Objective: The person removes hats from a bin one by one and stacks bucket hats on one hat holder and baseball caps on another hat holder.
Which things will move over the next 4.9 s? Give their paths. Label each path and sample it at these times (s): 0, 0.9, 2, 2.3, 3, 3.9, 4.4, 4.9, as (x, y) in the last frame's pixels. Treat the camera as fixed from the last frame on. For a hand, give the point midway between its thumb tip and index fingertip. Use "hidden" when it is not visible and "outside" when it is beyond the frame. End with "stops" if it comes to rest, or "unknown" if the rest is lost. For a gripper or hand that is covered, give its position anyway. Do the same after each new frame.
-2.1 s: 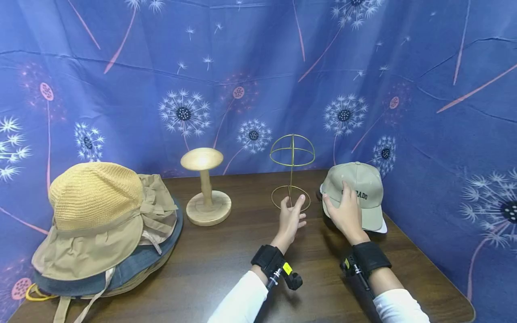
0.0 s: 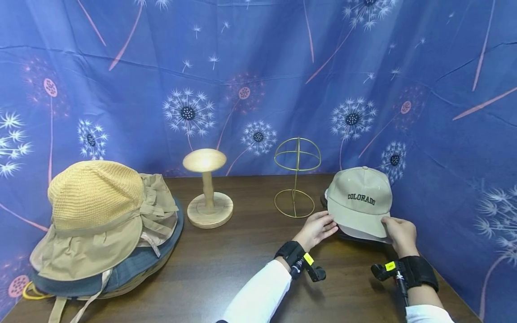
beige Colorado baseball cap: (359, 201) (364, 184) (372, 162) (365, 159) (313, 165) (249, 144) (254, 141) (256, 159)
left hand: (339, 215) (341, 202) (347, 187) (339, 186) (305, 192) (288, 185) (222, 172) (231, 207)
right hand: (395, 223) (397, 202) (412, 181) (405, 176) (356, 167) (305, 157) (291, 161) (277, 180)

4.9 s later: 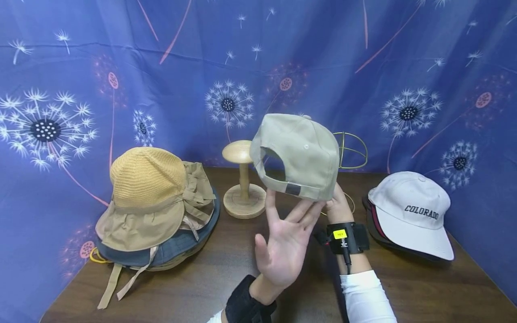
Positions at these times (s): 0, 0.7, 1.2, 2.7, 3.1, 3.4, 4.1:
beige Colorado baseball cap: (296, 155) (280, 150) (250, 140) (242, 161) (244, 167) (246, 171) (253, 169)
left hand: (270, 205) (243, 195) (201, 142) (221, 173) (222, 183) (225, 188) (233, 186)
right hand: (317, 178) (316, 168) (304, 166) (273, 186) (272, 194) (273, 199) (278, 198)

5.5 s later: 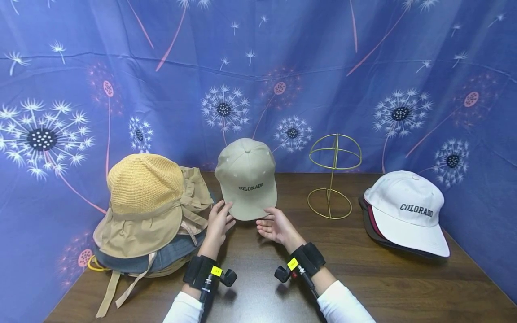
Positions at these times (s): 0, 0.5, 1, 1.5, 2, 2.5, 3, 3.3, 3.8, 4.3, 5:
white Colorado baseball cap: (406, 211) (406, 211) (406, 211) (406, 211) (406, 211) (406, 211) (407, 208) (407, 207) (411, 202) (425, 187) (417, 180)
left hand: (230, 203) (230, 203) (231, 204) (232, 201) (294, 204) (354, 219) (386, 224) (388, 225) (395, 221) (402, 209) (399, 202)
right hand: (266, 216) (268, 217) (268, 216) (268, 210) (313, 208) (405, 215) (453, 233) (452, 237) (461, 231) (476, 213) (476, 195)

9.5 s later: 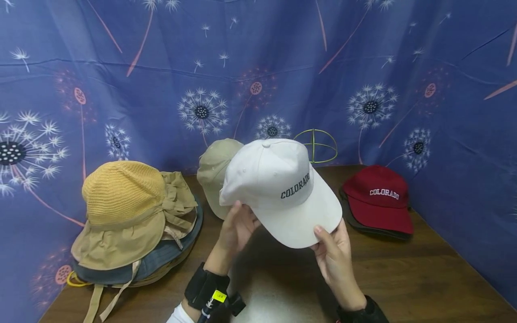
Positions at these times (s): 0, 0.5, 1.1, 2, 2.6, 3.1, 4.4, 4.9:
white Colorado baseball cap: (279, 188) (272, 195) (268, 220) (253, 223) (238, 169) (233, 153) (225, 163) (227, 170)
left hand: (251, 196) (254, 199) (241, 200) (220, 194) (203, 156) (202, 142) (198, 158) (203, 167)
right hand: (327, 218) (317, 220) (320, 206) (304, 214) (287, 153) (276, 138) (259, 149) (259, 158)

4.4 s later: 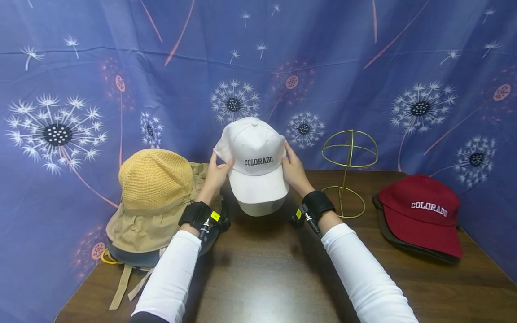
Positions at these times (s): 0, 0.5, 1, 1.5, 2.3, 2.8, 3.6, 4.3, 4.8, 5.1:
white Colorado baseball cap: (254, 160) (256, 167) (256, 171) stops
left hand: (227, 152) (231, 161) (236, 168) (236, 170) (233, 170) (241, 163) (324, 197) (360, 207) (385, 210) (388, 209)
right hand: (290, 147) (289, 157) (287, 163) (287, 164) (294, 167) (303, 171) (327, 190) (379, 198) (433, 204) (461, 214)

